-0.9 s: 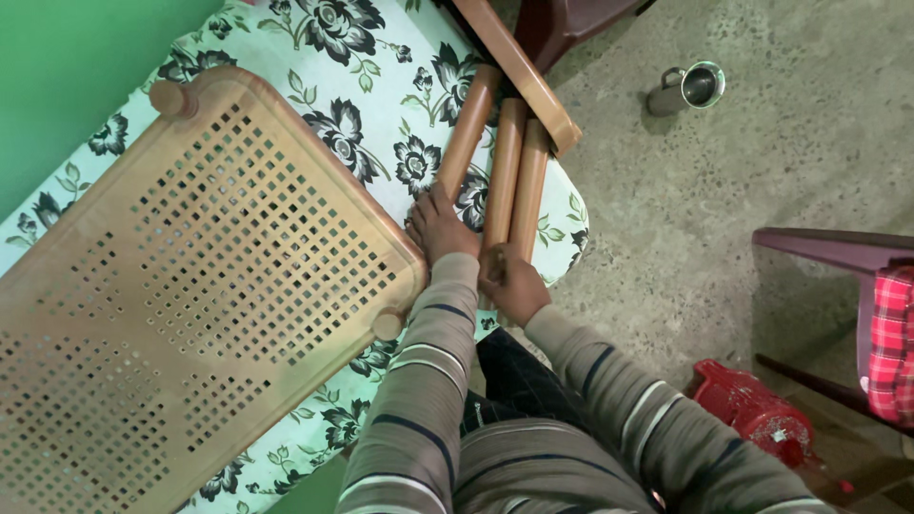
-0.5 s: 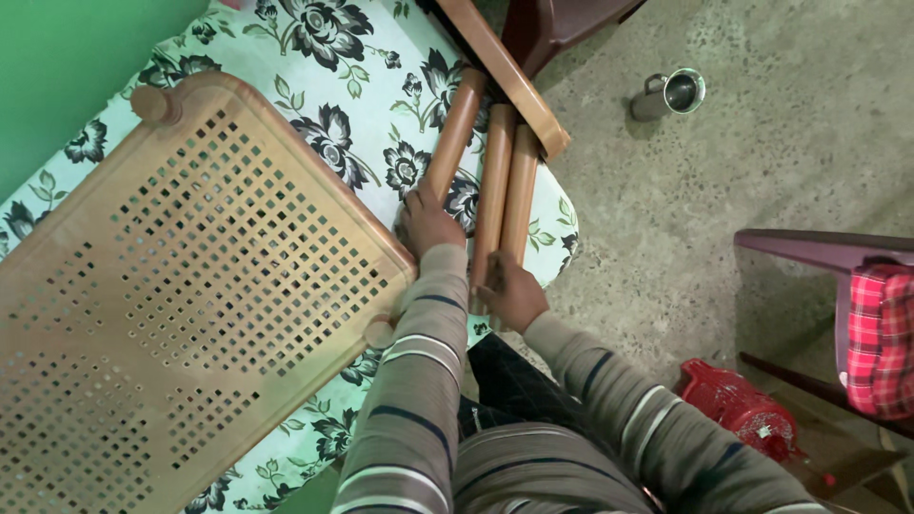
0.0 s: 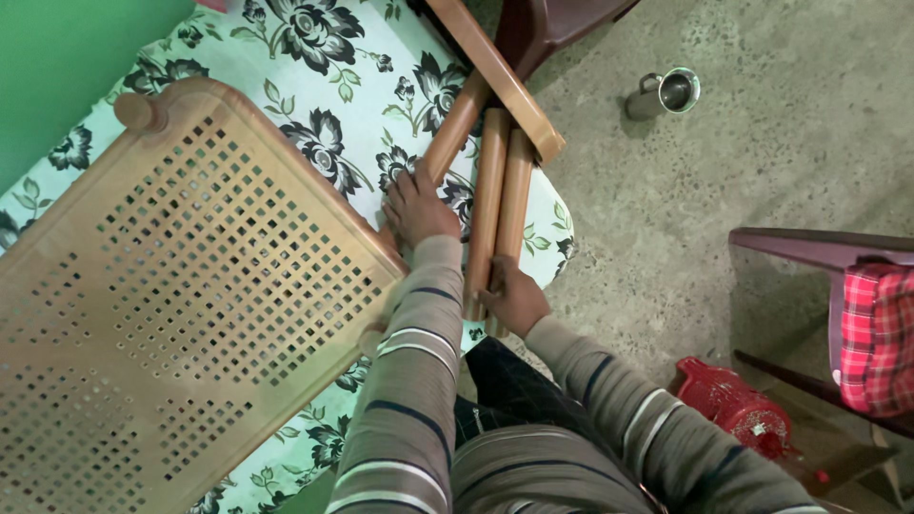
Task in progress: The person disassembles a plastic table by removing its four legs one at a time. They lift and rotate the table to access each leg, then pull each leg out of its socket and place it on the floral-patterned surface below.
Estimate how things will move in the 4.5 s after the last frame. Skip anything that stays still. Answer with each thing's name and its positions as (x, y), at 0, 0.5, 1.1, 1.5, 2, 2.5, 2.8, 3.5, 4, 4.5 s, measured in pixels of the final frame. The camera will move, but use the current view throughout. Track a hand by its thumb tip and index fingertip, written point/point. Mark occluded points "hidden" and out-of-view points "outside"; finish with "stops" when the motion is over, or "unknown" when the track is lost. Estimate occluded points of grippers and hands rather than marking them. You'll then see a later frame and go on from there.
brown plastic table leg: (441, 151) (444, 120) stops
left hand: (433, 204)/(416, 158) (504, 245)/(495, 220) (428, 339)/(424, 319) (294, 402)/(286, 384) (95, 481)/(77, 467) outside outside outside outside outside
right hand: (478, 295)/(497, 259) (475, 293)/(478, 272) (433, 311)/(429, 273) (321, 369)/(319, 328) (102, 474)/(76, 424) outside outside outside outside outside

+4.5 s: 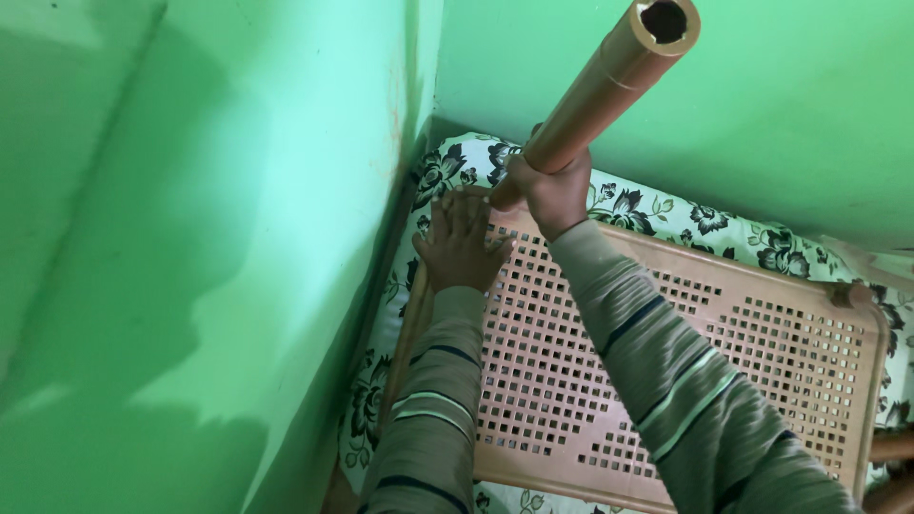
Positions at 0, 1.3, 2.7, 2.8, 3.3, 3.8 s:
brown plastic table leg: (586, 109) (669, 77) (767, 368) (802, 394) (904, 511) outside
left hand: (512, 243)/(482, 199) (505, 243)/(476, 202) (799, 413)/(752, 385) (839, 443)/(786, 411) outside outside
right hand: (510, 161)/(530, 139) (586, 93)/(619, 79) (793, 388)/(779, 369) (829, 415)/(817, 393) outside outside

